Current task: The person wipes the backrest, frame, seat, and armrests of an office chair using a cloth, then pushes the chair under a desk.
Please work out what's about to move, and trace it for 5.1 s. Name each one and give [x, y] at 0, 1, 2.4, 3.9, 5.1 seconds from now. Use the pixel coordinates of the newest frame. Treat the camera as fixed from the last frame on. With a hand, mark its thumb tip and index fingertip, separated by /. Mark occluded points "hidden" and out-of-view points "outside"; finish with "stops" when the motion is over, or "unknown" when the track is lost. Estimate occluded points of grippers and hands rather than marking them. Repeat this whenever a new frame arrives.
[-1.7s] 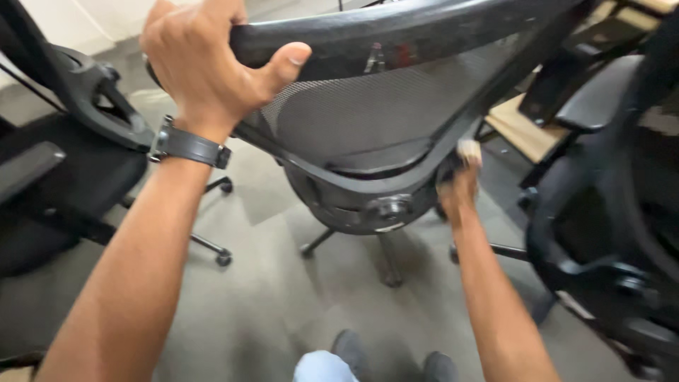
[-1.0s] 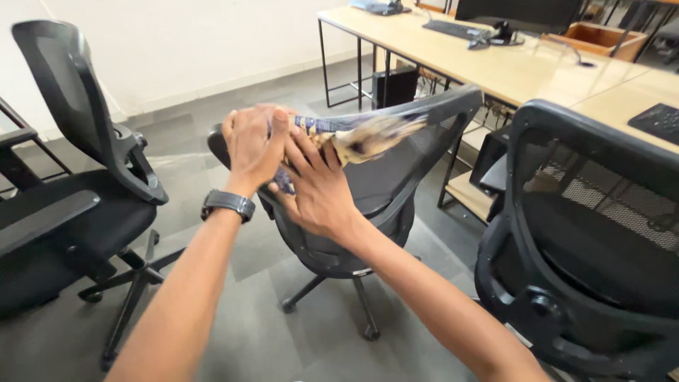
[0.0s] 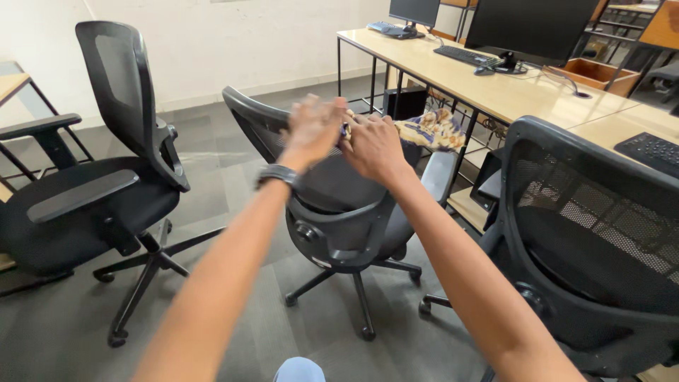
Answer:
blue and yellow patterned cloth: [424, 129] [376, 191] [432, 232] [317, 246] [414, 286]
black mesh office chair with lumbar pad: [345, 202] [337, 207] [332, 197] [341, 194] [353, 196]
left hand: [344, 107]/[336, 100] [310, 122]/[292, 108] [279, 138]/[283, 119] [303, 209]/[286, 209] [291, 223]/[281, 189]
right hand: [345, 135]/[357, 132] [377, 194]/[380, 172] [384, 221]/[388, 207] [305, 255]/[301, 240] [403, 258]/[414, 240]

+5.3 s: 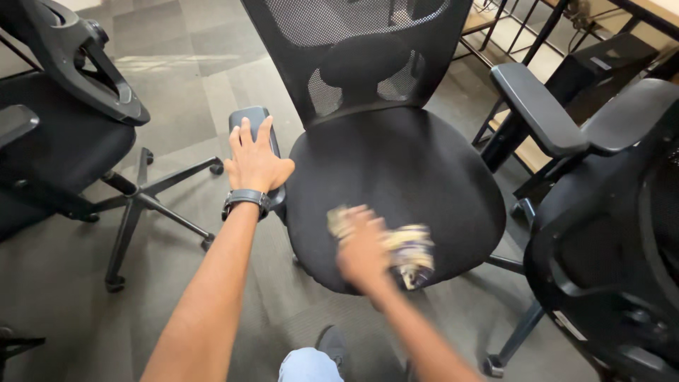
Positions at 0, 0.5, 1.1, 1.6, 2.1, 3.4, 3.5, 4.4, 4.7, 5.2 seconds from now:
blue and yellow patterned cloth: [401, 250] [404, 242] [436, 225] [457, 171] [399, 143] [324, 170] [325, 169] [330, 153] [381, 153] [431, 165]
right hand: [343, 243]/[349, 213] [410, 254]/[402, 229] [422, 241]/[420, 212] [426, 162]/[445, 145] [359, 134]/[359, 133] [284, 173]/[279, 166] [288, 170]/[284, 163] [293, 160]/[287, 149] [360, 137]/[363, 119] [441, 143]/[449, 142]

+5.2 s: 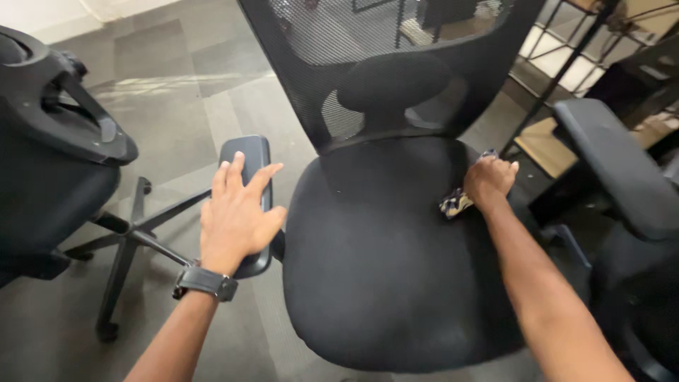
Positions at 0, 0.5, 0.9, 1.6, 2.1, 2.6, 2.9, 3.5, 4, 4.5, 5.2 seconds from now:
blue and yellow patterned cloth: [463, 195] [478, 269] [596, 148] [606, 169] [597, 182] [582, 174] [609, 202] [571, 187] [575, 161] [577, 165] [578, 183]
left hand: [277, 213]/[275, 163] [277, 209]/[274, 165] [276, 210]/[273, 167] [278, 209]/[273, 167] [274, 213]/[276, 169] [275, 208]/[270, 165] [275, 208]/[253, 161] [271, 213]/[256, 162] [273, 212]/[254, 163] [273, 208]/[250, 160] [270, 202]/[250, 157]
right hand: [474, 171]/[483, 169] [487, 231]/[492, 229] [618, 114]/[621, 109] [550, 136]/[580, 110] [542, 163]/[566, 126] [536, 132]/[572, 107] [548, 172]/[588, 140] [529, 162]/[571, 118] [528, 135]/[538, 101] [529, 133]/[538, 100] [529, 141]/[576, 116]

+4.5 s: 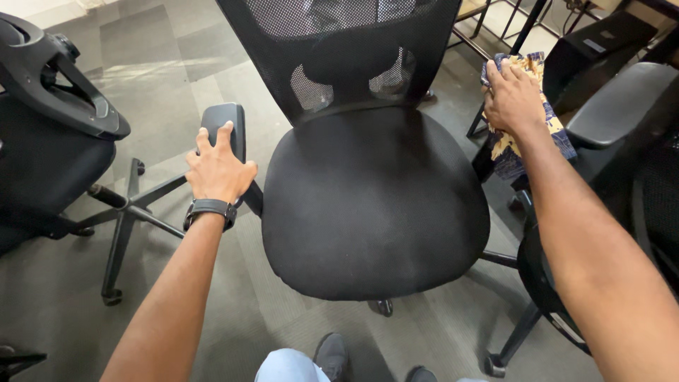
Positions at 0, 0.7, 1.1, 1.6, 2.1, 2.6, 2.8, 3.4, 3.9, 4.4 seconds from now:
blue and yellow patterned cloth: [526, 119] [528, 135] [523, 136] [515, 107] [450, 171] [333, 268] [294, 215] [115, 35] [212, 73] outside
black mesh office chair with lumbar pad: [361, 127] [362, 132] [361, 132] [357, 97] [323, 7] outside outside outside outside outside
left hand: [249, 167]/[225, 123] [246, 163]/[225, 121] [246, 162]/[226, 120] [242, 121]/[225, 79] [264, 176]/[233, 118] [231, 146]/[251, 118] outside outside outside outside
right hand: [484, 91]/[492, 60] [484, 99]/[526, 74] [481, 96]/[520, 70] [478, 66]/[509, 43] [450, 137]/[455, 145] [341, 208]/[348, 232] [291, 134]/[312, 165] outside [128, 113]/[132, 59] [280, 16]/outside

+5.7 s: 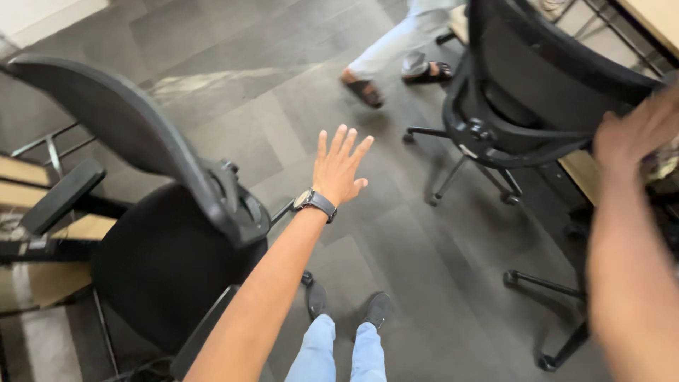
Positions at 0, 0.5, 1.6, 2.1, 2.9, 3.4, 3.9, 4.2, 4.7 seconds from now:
blue and yellow patterned cloth: [660, 164] [267, 140] [151, 65] outside outside outside [268, 24] [263, 32] [250, 52]
black mesh office chair with lumbar pad: [536, 95] [435, 106] hidden hidden hidden hidden hidden hidden hidden
black mesh office chair: [170, 212] [170, 212] [207, 210] [226, 130] [200, 57] [197, 20] [195, 27] [190, 41] [193, 32]
left hand: [364, 183]/[370, 136] [295, 174]/[271, 143] [278, 194]/[228, 159] [271, 159]/[243, 108] [84, 67]/[38, 45] outside [92, 3]/outside [68, 11]/outside outside
right hand: [606, 124]/[665, 99] [284, 143]/[276, 122] [163, 90]/[152, 81] [224, 20]/outside outside outside [258, 52]/[240, 42] [273, 57]/[252, 54] [258, 79]/[228, 66]

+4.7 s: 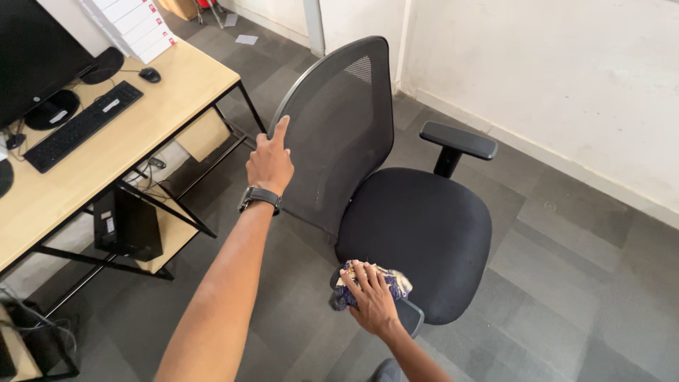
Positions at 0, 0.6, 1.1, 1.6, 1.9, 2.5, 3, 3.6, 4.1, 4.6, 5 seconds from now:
blue and yellow patterned cloth: [373, 284] [407, 297] [300, 174] [277, 134] [293, 99] [389, 109] [462, 151] [463, 169] [487, 170] [358, 73] [339, 80]
black mesh office chair: [377, 202] [379, 193] [368, 194] [354, 182] [342, 178] [338, 148] [356, 167] [375, 194] [374, 201] [369, 181] [360, 174]
left hand: [287, 151]/[284, 115] [293, 152]/[271, 117] [274, 141]/[268, 144] [257, 147]/[264, 152] [261, 150]/[256, 149] [261, 140]/[251, 138] [271, 120]/[247, 128] [275, 120]/[247, 119] [274, 101]/[255, 118] [271, 103]/[256, 123] [276, 99]/[254, 122]
right hand: [350, 309]/[344, 273] [380, 305]/[376, 285] [311, 192]/[309, 178] [268, 135]/[265, 117] [293, 85]/[294, 70] [400, 76]/[406, 80] [440, 165]/[443, 142] [460, 182]/[465, 159] [512, 160]/[497, 159] [322, 102]/[325, 77] [311, 121]/[315, 91]

